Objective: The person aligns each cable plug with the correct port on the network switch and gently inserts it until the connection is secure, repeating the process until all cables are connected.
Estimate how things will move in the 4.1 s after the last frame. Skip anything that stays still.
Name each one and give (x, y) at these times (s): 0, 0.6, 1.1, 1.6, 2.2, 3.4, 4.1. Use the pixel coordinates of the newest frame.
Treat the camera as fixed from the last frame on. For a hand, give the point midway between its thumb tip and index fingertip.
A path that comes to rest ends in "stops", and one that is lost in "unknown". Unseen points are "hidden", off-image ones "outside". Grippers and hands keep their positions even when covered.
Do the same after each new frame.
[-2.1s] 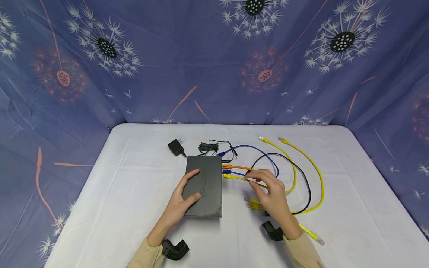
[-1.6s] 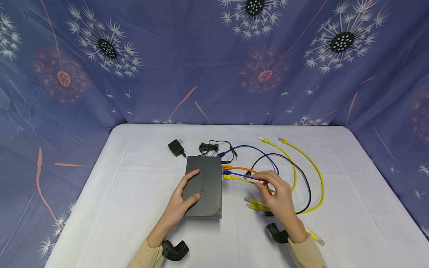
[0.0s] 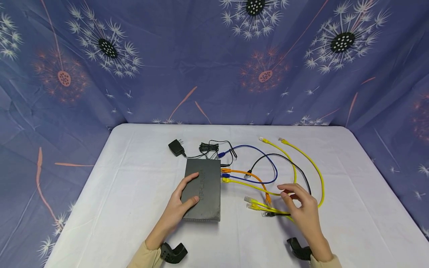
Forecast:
right hand: (285, 192) (292, 197) (294, 204) (293, 206) (291, 211) (293, 217) (291, 213)

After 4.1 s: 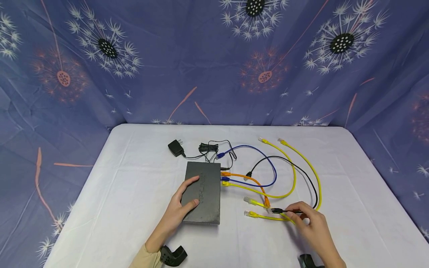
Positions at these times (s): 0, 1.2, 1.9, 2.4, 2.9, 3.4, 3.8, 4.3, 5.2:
black ethernet cable: (308, 176) (307, 169) (304, 168) (303, 167) (296, 166) (287, 167) (281, 166) (277, 166) (275, 163)
right hand: (291, 213) (285, 200) (276, 195) (267, 194) (260, 194) (256, 193) (248, 193) (241, 192) (236, 190)

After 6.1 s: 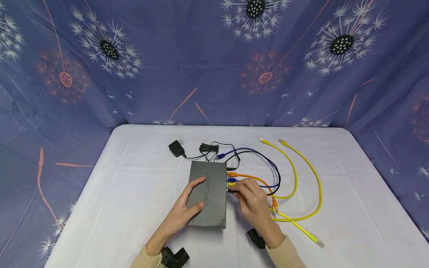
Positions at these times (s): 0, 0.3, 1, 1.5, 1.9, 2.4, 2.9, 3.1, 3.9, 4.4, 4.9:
right hand: (235, 189) (235, 189) (234, 188) (235, 188) (240, 187) (258, 187) (269, 190) (271, 191) (275, 200) (272, 209) (266, 216)

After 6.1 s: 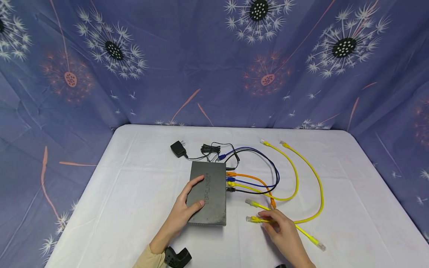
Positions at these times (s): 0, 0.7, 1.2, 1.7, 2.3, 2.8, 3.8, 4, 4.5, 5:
long yellow ethernet cable: (322, 200) (324, 200) (324, 199) (324, 198) (322, 196) (321, 193) (314, 190) (312, 189) (307, 186) (305, 186)
right hand: (265, 221) (268, 218) (271, 213) (273, 208) (275, 201) (272, 196) (259, 195) (256, 194) (248, 194) (244, 195)

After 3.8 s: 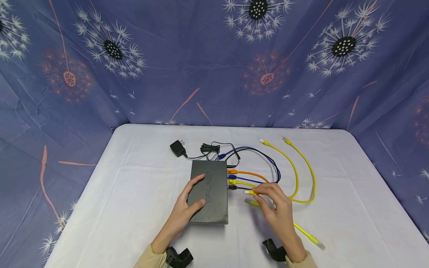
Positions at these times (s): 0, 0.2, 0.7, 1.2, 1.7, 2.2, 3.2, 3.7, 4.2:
long yellow ethernet cable: (314, 189) (311, 188) (306, 186) (304, 185) (303, 185) stops
right hand: (258, 194) (255, 194) (247, 193) (243, 194) (242, 194) (240, 194) (239, 195) stops

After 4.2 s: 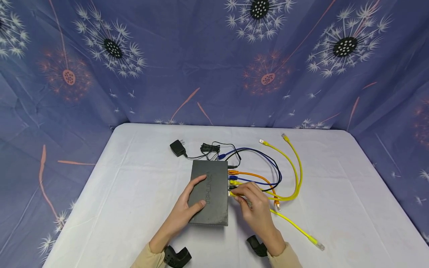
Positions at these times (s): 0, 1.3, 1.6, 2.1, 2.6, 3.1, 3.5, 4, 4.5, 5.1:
right hand: (236, 195) (242, 196) (249, 196) (260, 196) (270, 198) (277, 201) (282, 201) (287, 206) (287, 210) (284, 215)

